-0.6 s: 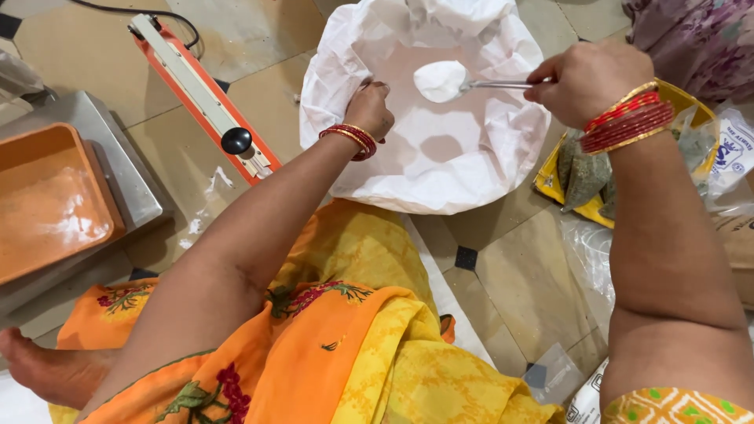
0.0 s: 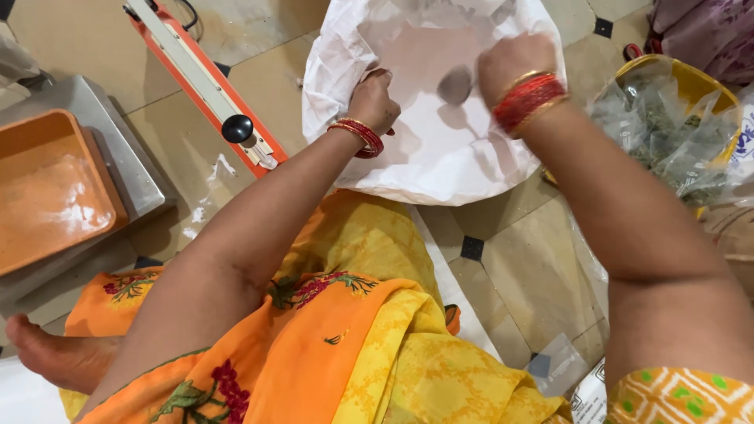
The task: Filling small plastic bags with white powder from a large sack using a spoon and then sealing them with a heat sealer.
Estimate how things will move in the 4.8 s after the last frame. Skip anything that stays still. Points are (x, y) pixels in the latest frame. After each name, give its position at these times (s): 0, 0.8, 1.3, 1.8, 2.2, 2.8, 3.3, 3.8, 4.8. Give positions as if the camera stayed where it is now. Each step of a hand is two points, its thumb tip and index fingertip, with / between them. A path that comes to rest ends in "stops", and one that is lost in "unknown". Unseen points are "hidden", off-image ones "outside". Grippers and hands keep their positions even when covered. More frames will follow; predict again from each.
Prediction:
metal spoon: (469, 81) (477, 75) (468, 59) (458, 99) (452, 126) (452, 126) (452, 126) (452, 126) (441, 107)
small clear plastic bag of white powder: hidden hidden hidden hidden (436, 108) (268, 100) (126, 161) (115, 162) (115, 162)
left hand: (388, 100)/(390, 74) (386, 105)/(389, 79) (385, 108)/(387, 90) (410, 82)/(407, 62) (377, 141)/(361, 94) (247, 284)/(242, 274) (145, 340)/(118, 333) (124, 369)/(112, 387) (97, 353)/(62, 354)
right hand: (496, 89)/(500, 84) (527, 82)/(531, 73) (502, 73)/(508, 71) (414, 116)/(408, 107) (443, 57)/(447, 74) (281, 47)/(283, 52) (160, 141)/(169, 142) (245, 268)/(259, 252) (461, 122)/(486, 116)

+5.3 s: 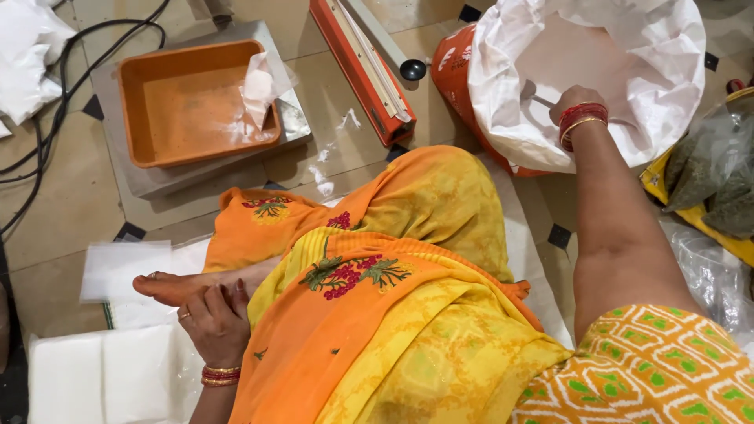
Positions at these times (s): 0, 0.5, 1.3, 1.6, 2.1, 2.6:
metal spoon: (543, 100) (579, 90) (386, 59) (315, 72) (272, 79) (433, 40)
left hand: (239, 282)/(219, 289) (239, 279)/(210, 275) (245, 281)/(225, 272) (245, 281)/(227, 273) (250, 280)/(232, 270) (257, 284)/(241, 276)
right hand: (563, 110)/(570, 107) (596, 113)/(609, 105) (451, 69)/(453, 50) (367, 72)/(370, 58) (320, 81)/(326, 74) (497, 70)/(505, 55)

